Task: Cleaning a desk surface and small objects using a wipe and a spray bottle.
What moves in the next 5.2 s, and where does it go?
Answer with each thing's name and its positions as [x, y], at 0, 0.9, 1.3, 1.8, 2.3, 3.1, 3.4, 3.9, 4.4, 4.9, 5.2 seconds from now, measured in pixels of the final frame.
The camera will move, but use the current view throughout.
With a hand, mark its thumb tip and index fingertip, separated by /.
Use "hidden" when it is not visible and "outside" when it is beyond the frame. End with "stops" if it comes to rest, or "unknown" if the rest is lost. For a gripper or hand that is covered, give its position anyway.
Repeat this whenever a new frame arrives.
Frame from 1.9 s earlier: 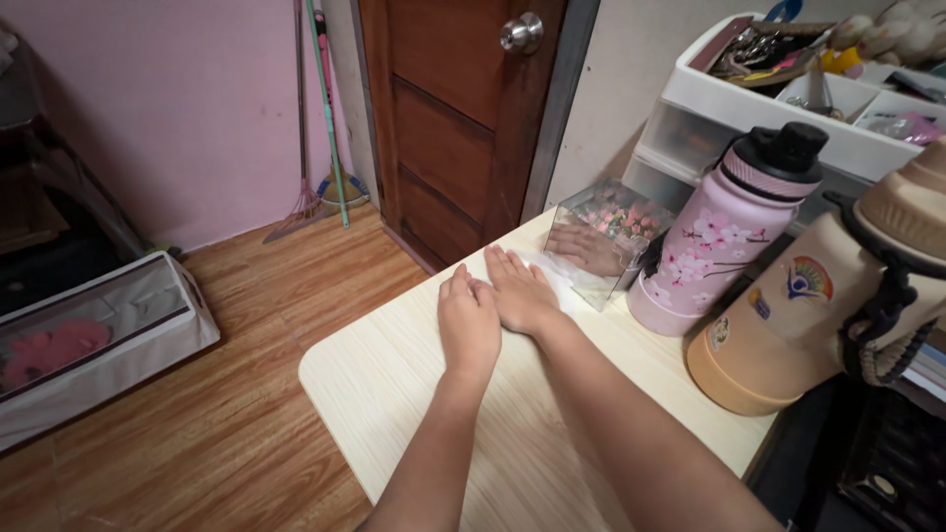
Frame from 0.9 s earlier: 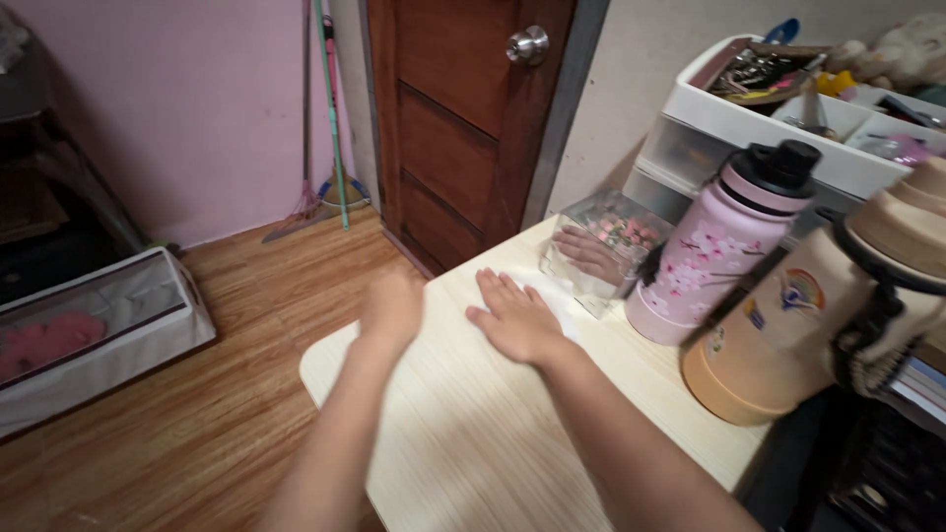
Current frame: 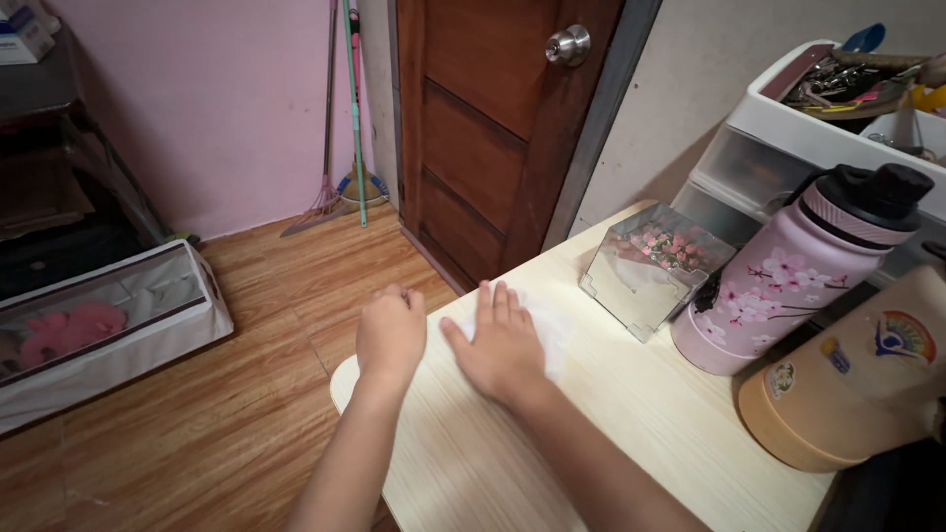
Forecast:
white cleaning wipe: [529, 334] [521, 316] [523, 329] [556, 320] [546, 320] [536, 325] [559, 333] [554, 324] [555, 343] [548, 337] [544, 352]
left hand: [411, 287]/[406, 298] [406, 287]/[403, 297] [406, 286]/[403, 294] [403, 284]/[401, 292] [403, 285]/[401, 292] [404, 287]/[402, 292] [405, 286]/[402, 292] [409, 287]/[403, 290] [427, 300]/[416, 300] [428, 291]/[399, 283] [427, 290]/[398, 281]
right hand: [445, 316]/[490, 276] [445, 330]/[473, 282] [439, 352]/[463, 299] [462, 325]/[493, 283] [459, 319]/[499, 280] [448, 332]/[483, 286] [466, 347]/[493, 297] [465, 332]/[499, 288] [467, 350]/[497, 300] [462, 361]/[483, 308] [458, 360]/[485, 307]

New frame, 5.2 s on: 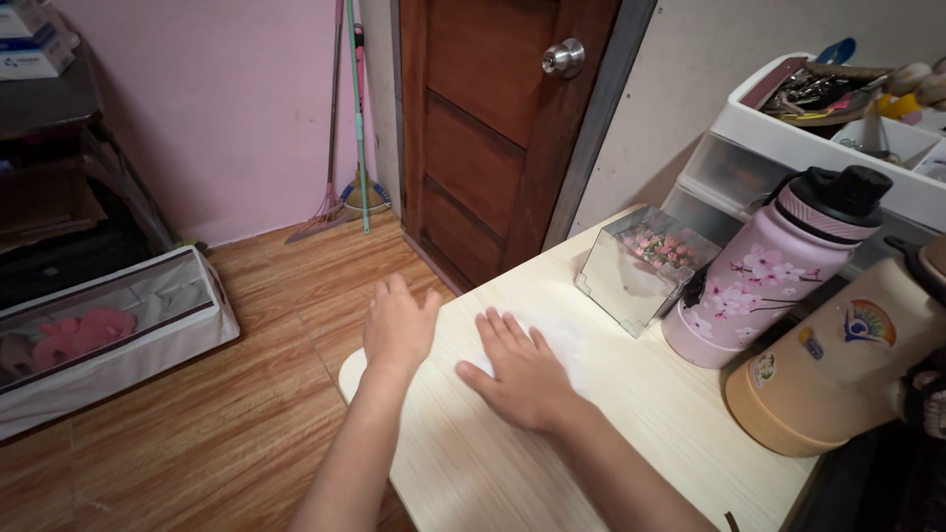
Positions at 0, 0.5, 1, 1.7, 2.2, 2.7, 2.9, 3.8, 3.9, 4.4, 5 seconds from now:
white cleaning wipe: [547, 350] [576, 323] [576, 327] [580, 326] [555, 335] [543, 352] [564, 328] [594, 375] [624, 372] [553, 367] [552, 292]
left hand: [435, 290]/[407, 281] [436, 289]/[407, 279] [434, 288]/[406, 278] [435, 290]/[428, 299] [439, 293]/[426, 301] [436, 287]/[424, 295] [434, 287]/[423, 297] [430, 285]/[419, 293] stops
right hand: [464, 357]/[490, 307] [484, 336]/[509, 293] [487, 331]/[520, 292] [489, 334]/[516, 294] [466, 349]/[498, 301] [461, 365]/[487, 310] [475, 340]/[501, 294] [507, 394]/[528, 339] [539, 378]/[562, 331] [464, 379]/[499, 326] [482, 277]/[513, 249]

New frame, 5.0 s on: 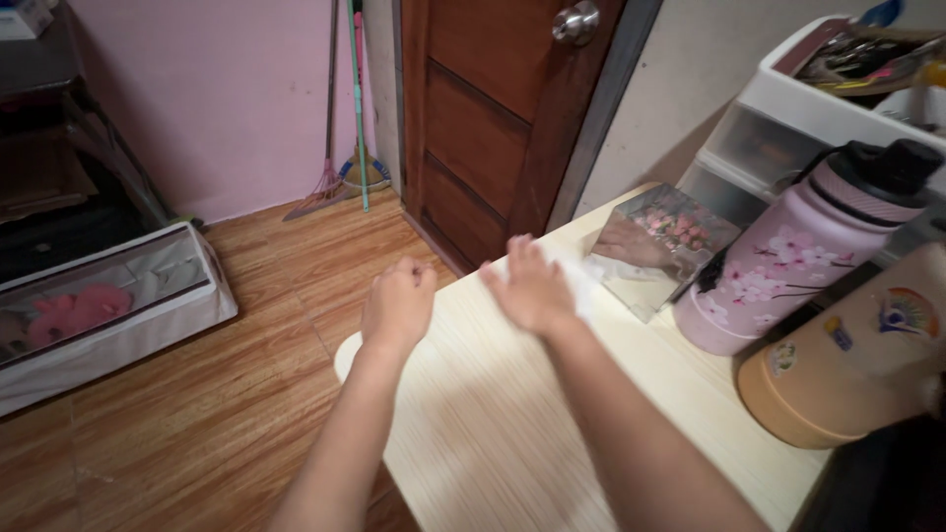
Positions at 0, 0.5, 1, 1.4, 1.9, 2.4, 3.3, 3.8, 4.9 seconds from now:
white cleaning wipe: [562, 278] [635, 348] [521, 301] [597, 313] [559, 326] [555, 327] [553, 320] [544, 331] [569, 296]
right hand: [488, 262]/[520, 233] [540, 344]/[563, 301] [437, 307]/[470, 263] [508, 318]/[532, 278] [476, 337]/[495, 288] [467, 342]/[489, 293] [465, 336]/[494, 283] [454, 351]/[482, 294] [478, 303]/[508, 259]

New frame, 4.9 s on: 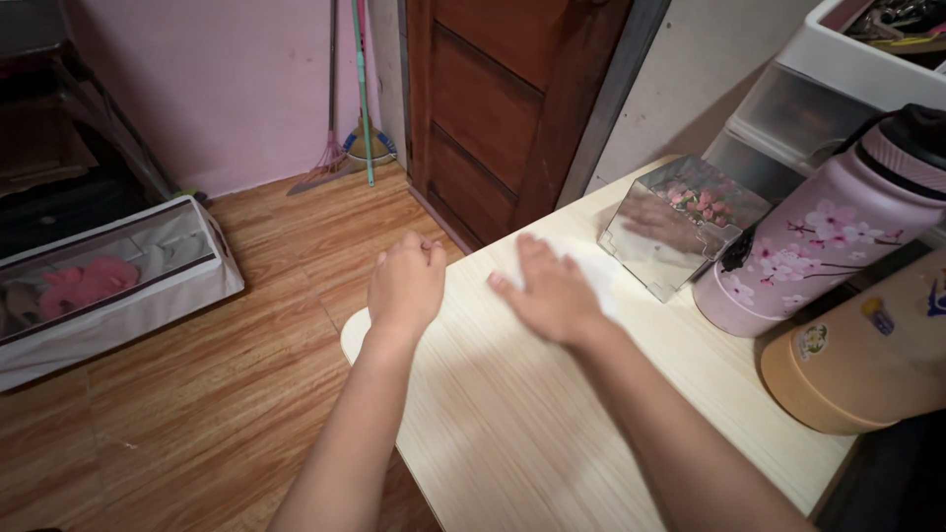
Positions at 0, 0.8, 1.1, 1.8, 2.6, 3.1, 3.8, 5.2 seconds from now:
white cleaning wipe: [584, 273] [567, 289] [547, 293] [569, 295] [655, 359] [706, 378] outside hidden
left hand: [438, 244]/[429, 251] [438, 249]/[427, 253] [437, 246]/[429, 250] [434, 244]/[425, 249] [429, 244]/[421, 244] [601, 264]/[596, 254] outside outside
right hand: [490, 280]/[521, 234] [475, 280]/[518, 241] [461, 290]/[498, 243] [482, 280]/[517, 248] [639, 346]/[625, 303] [763, 354]/[750, 319] outside unknown

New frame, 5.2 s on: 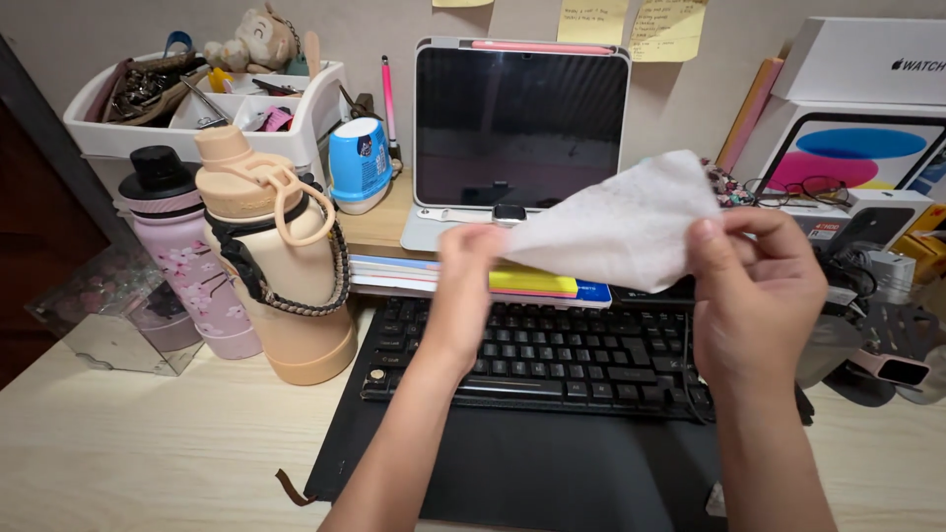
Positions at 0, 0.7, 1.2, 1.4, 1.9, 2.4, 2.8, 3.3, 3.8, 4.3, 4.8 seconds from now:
white cleaning wipe: [621, 229] [594, 293] [532, 265] [536, 259] [553, 292] [561, 290] [622, 301] [920, 454] [906, 493] [870, 473] [894, 378]
left hand: [493, 236]/[490, 224] [520, 259]/[529, 247] [497, 246]/[524, 238] [532, 255]/[528, 234] [518, 240]/[536, 236] [511, 236]/[541, 234] [618, 319]/[576, 242] [843, 392]/[812, 331] outside/[942, 521] [913, 527]/[903, 501] [894, 386]/[874, 380]
right hand: [711, 227]/[728, 224] [685, 233]/[687, 234] [505, 318]/[510, 302] [505, 329]/[505, 305] [576, 313]/[569, 281] [590, 299]/[586, 271] [662, 287]/[664, 270] outside outside outside outside

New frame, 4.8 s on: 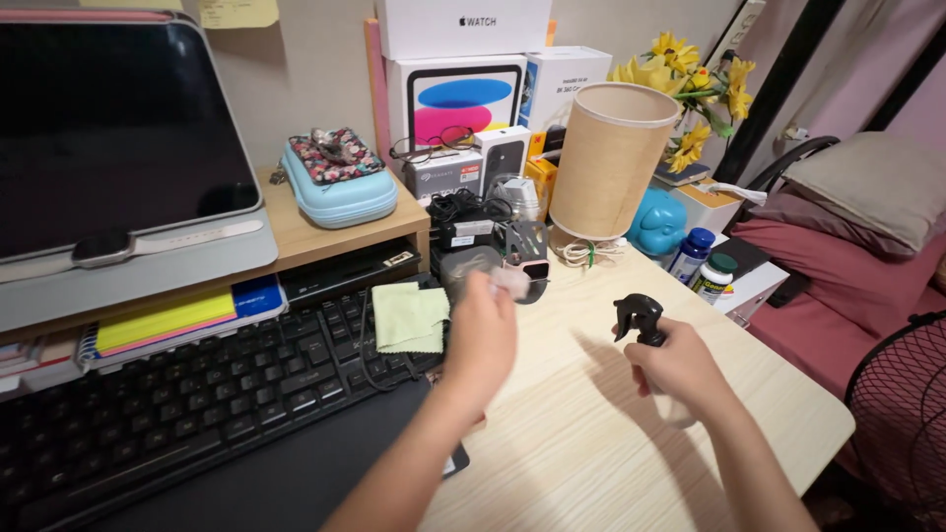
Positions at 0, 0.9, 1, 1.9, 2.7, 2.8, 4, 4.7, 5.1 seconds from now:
white cleaning wipe: [503, 282] [523, 272] [532, 270] [465, 265] [492, 270] [502, 267] [506, 259] [515, 257] [480, 255]
clear spray bottle with black trigger: [658, 362] [802, 418] [814, 427] [607, 395] [711, 457] [752, 476] [603, 339] [625, 324] [540, 260]
left hand: [502, 288]/[494, 288] [520, 277]/[511, 272] [528, 273]/[520, 271] [459, 270]/[451, 271] [488, 275]/[478, 278] [499, 272]/[488, 275] [503, 264]/[494, 265] [512, 261]/[501, 264] [475, 247]/[465, 247]
right hand: [631, 351]/[624, 343] [769, 396]/[773, 394] [786, 401]/[788, 400] [583, 383]/[569, 360] [678, 441]/[661, 417] [712, 454]/[696, 434] [577, 333]/[571, 321] [596, 317]/[598, 302] [522, 266]/[553, 218]

